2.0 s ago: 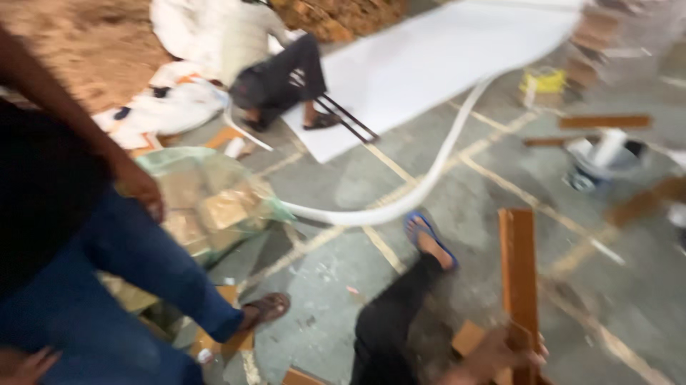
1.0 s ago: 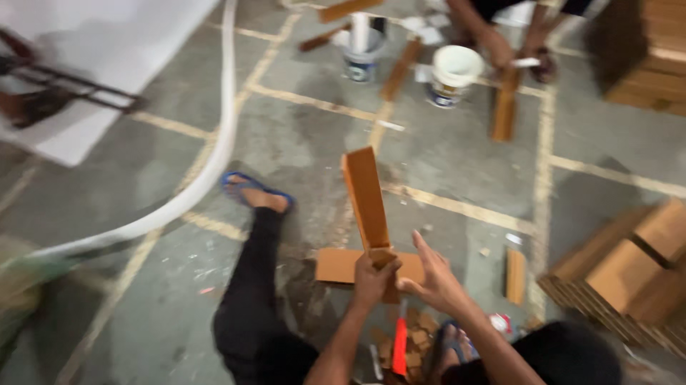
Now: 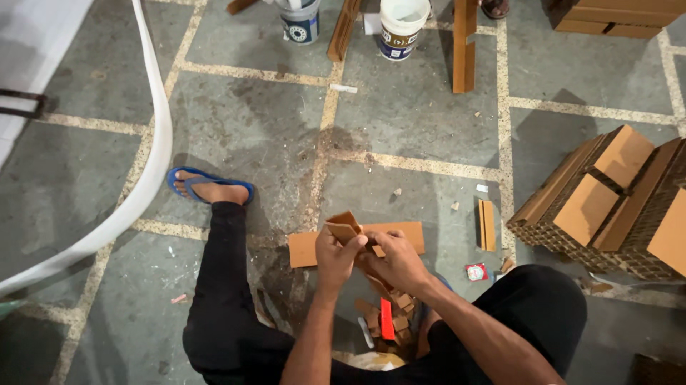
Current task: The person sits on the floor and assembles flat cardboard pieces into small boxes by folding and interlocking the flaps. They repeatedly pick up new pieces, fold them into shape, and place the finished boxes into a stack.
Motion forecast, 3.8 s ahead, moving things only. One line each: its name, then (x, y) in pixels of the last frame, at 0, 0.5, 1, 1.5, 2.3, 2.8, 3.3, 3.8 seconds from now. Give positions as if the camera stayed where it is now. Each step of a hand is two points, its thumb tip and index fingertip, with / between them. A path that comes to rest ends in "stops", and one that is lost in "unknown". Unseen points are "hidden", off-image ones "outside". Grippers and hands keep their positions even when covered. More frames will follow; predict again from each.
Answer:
notched brown cardboard angle strip: (359, 251) (360, 254) (376, 232) (384, 215) (346, 199) (360, 211) (365, 219) (367, 228)
left hand: (364, 238)/(355, 225) (358, 229)/(350, 225) (364, 253)/(358, 220) (391, 262)/(388, 247) (349, 237)/(358, 220) (330, 220)/(315, 199) (349, 259)/(352, 212) (348, 258)/(353, 221)
right hand: (369, 259)/(367, 239) (367, 264)/(366, 236) (381, 244)/(381, 239) (387, 234)/(385, 229) (382, 259)/(370, 251) (399, 224)/(396, 206) (390, 255)/(394, 210) (393, 252)/(390, 218)

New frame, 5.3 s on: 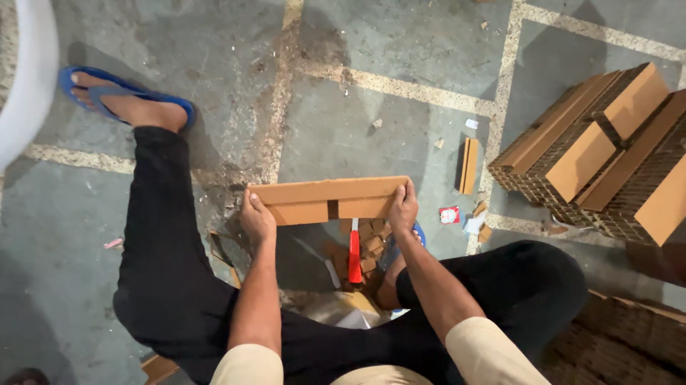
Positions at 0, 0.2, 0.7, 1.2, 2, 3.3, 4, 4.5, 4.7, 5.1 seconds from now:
left hand: (253, 195)/(248, 187) (259, 196)/(237, 185) (318, 217)/(326, 181) (317, 206)/(329, 181) (324, 204)/(328, 182) (342, 189)/(328, 170) (256, 171)/(256, 178) (326, 220)/(318, 175) (317, 217)/(330, 182) (318, 210)/(330, 185)
right hand: (402, 188)/(408, 179) (400, 187)/(415, 176) (349, 219)/(352, 172) (353, 211)/(352, 174) (314, 174)/(321, 148) (350, 217)/(339, 185) (352, 220)/(339, 189) (350, 219)/(339, 186) (347, 216)/(341, 178) (329, 163)/(338, 140)

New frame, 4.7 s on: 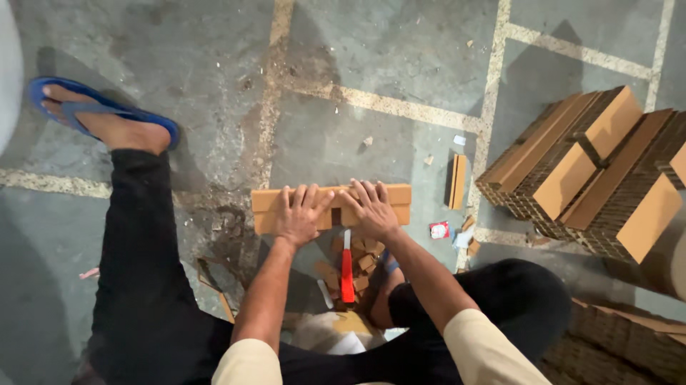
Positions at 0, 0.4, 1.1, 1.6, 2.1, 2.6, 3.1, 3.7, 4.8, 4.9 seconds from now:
left hand: (320, 227)/(332, 192) (320, 220)/(333, 194) (317, 225)/(336, 195) (322, 225)/(340, 196) (335, 243)/(320, 196) (436, 306)/(400, 201) (547, 219)/(526, 129) (538, 342)/(512, 240) (244, 183)/(223, 159) (247, 180)/(220, 174)
right hand: (350, 226)/(344, 188) (333, 173)/(340, 150) (386, 174)/(398, 156) (404, 177)/(414, 167) (473, 157)/(405, 134) (464, 333)/(403, 245) (542, 264)/(489, 183) (636, 234)/(559, 139) (406, 175)/(417, 160) (406, 175)/(421, 167)

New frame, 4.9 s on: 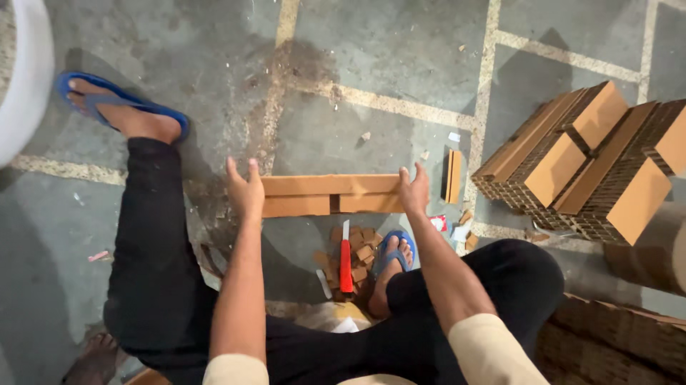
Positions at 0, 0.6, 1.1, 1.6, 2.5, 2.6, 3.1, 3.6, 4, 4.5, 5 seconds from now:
notched brown cardboard angle strip: (332, 185) (341, 194) (341, 171) (347, 175) (343, 169) (343, 172) (340, 170) (343, 173) (340, 176) (346, 181) (341, 185)
honeycomb cardboard block: (334, 203) (342, 213) (344, 193) (348, 197) (344, 190) (344, 193) (342, 192) (343, 194) (340, 197) (348, 202) (345, 206)
left hand: (256, 158)/(232, 152) (260, 186)/(263, 195) (268, 191)/(268, 180) (336, 172)/(328, 155) (334, 171)/(330, 161) (334, 170)/(329, 159) (334, 168)/(328, 160) (332, 174)/(325, 167) (334, 175)/(327, 170) (327, 176)/(312, 165) (301, 181)/(290, 172)
right hand: (404, 167)/(419, 160) (418, 190)/(405, 193) (416, 180)/(413, 178) (351, 172)/(360, 154) (344, 167)/(348, 159) (343, 167)/(349, 156) (339, 169)/(347, 154) (389, 179)/(397, 161) (346, 181)/(357, 162) (352, 182)/(360, 162) (367, 182)/(376, 166)

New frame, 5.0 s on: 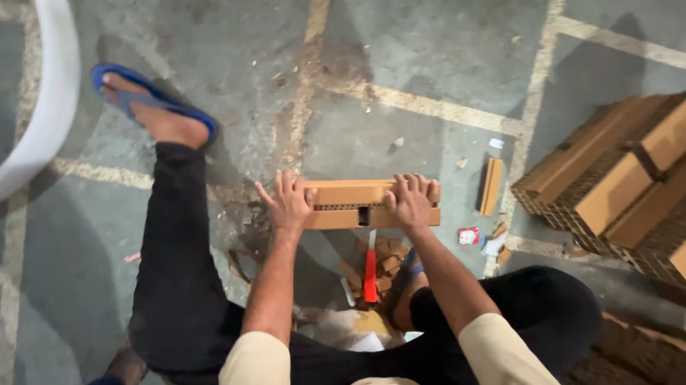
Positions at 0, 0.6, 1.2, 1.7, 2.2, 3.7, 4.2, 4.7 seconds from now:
left hand: (317, 189)/(306, 179) (367, 192)/(360, 181) (305, 197)/(298, 186) (366, 194)/(357, 188) (326, 190)/(314, 184) (318, 197)/(309, 191) (316, 194)/(303, 183) (349, 189)/(340, 187)
right hand: (386, 191)/(397, 174) (370, 184)/(374, 176) (408, 197)/(421, 182) (368, 195)/(374, 184) (390, 194)/(400, 175) (414, 197)/(423, 182) (378, 194)/(389, 176) (355, 195)/(359, 180)

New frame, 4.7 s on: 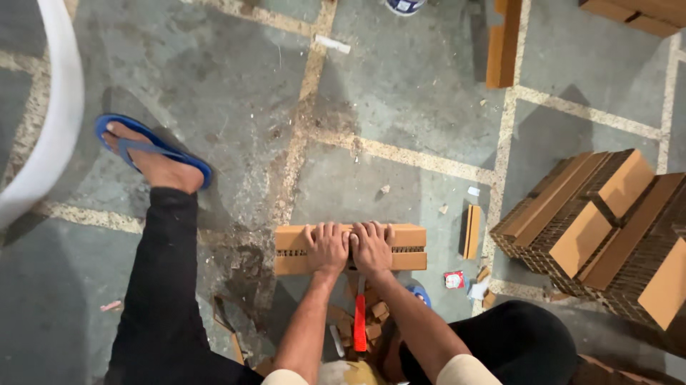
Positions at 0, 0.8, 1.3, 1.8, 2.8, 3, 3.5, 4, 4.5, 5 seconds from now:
notched brown cardboard angle strip: (349, 236) (360, 235) (362, 237) (361, 235) (364, 238) (365, 239) (372, 241) (370, 275) stops
honeycomb cardboard block: (350, 260) (362, 254) (363, 256) (363, 254) (365, 258) (367, 259) (372, 261) (363, 287) stops
notched brown cardboard angle strip: (504, 32) (504, 32) (504, 32) (504, 32) (440, 139) (444, 136) (453, 142) (358, 206) (362, 286) (480, 208)
left hand: (347, 230)/(338, 228) (285, 244)/(280, 251) (344, 275)/(345, 228) (336, 263)/(349, 226) (339, 264)/(350, 228) (339, 263)/(351, 230) (347, 268)/(352, 232) (372, 263)/(374, 229) (407, 346)/(395, 326) (437, 301)/(427, 283)
right hand: (352, 235)/(356, 222) (430, 244)/(429, 249) (386, 273)/(401, 229) (391, 262)/(399, 227) (422, 192)/(448, 175) (415, 190)/(450, 179) (423, 187)/(432, 197) (379, 292)/(378, 262) (378, 356)/(385, 351) (475, 312)/(491, 239)

